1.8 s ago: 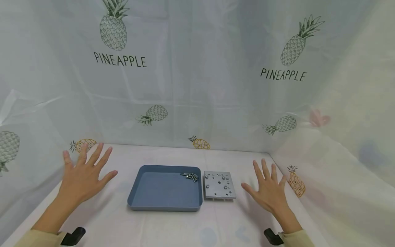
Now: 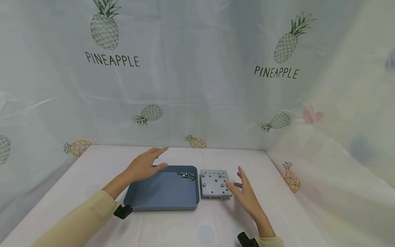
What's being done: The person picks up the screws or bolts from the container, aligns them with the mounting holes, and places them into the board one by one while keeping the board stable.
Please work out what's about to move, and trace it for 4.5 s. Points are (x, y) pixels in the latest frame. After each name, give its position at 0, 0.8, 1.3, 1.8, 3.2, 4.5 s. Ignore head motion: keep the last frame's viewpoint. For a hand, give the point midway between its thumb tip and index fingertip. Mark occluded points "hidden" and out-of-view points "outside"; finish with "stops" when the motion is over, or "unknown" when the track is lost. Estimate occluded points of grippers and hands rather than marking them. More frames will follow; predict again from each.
small silver screw: hidden hidden hidden hidden (183, 177) (188, 168)
left hand: (166, 158) (181, 171) (182, 174) (183, 177) (182, 180) (188, 170)
right hand: (235, 177) (228, 185) (227, 187) stops

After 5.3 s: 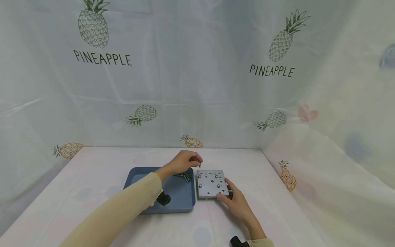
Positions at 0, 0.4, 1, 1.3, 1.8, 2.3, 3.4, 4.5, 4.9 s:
small silver screw: (200, 165) (209, 167) (216, 171) (217, 171) stops
left hand: (201, 165) (211, 166) (218, 170) (220, 171) (221, 172) (222, 172) (212, 167) (185, 181) (188, 183)

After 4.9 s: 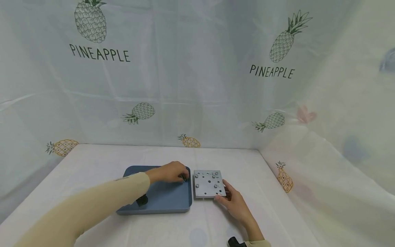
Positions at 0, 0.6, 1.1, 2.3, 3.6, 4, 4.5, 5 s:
small silver screw: hidden (185, 177) (185, 176) (190, 167) (207, 169) (208, 171) stops
left hand: (185, 183) (185, 184) (187, 180) (191, 166) (209, 167) (210, 170) (210, 172) (209, 173)

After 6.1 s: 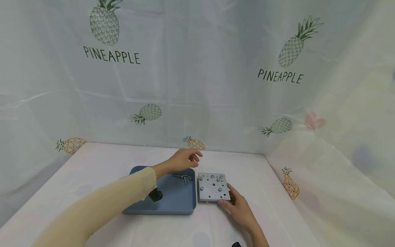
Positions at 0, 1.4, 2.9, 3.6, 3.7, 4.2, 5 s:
small silver screw: hidden hidden (182, 178) (184, 172) (185, 170) (191, 168) (199, 167)
left hand: (201, 163) (180, 181) (180, 182) (185, 177) (186, 176) (192, 171) (201, 168)

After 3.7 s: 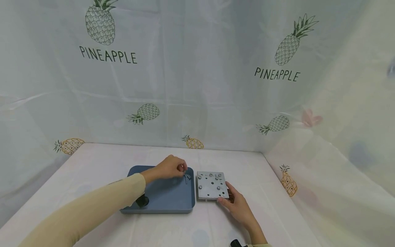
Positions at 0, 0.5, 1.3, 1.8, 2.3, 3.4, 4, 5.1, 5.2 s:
small silver screw: (183, 169) (189, 167) (197, 166) (201, 169) (202, 172) stops
left hand: (184, 175) (190, 170) (199, 167) (203, 167) (205, 171) (204, 175) (195, 170) (182, 180) (181, 181)

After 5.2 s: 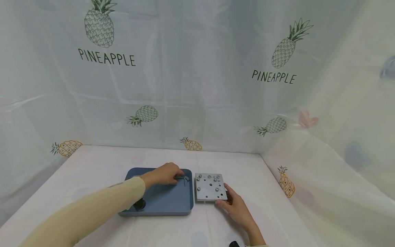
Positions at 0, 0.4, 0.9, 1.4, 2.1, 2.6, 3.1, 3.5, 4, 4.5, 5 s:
small silver screw: hidden (178, 179) (178, 181) (180, 176) (186, 171) (195, 172) (201, 173) (203, 175) (205, 176) stops
left hand: (180, 182) (178, 182) (178, 183) (180, 178) (187, 173) (198, 172) (203, 173) (205, 175) (206, 176) stops

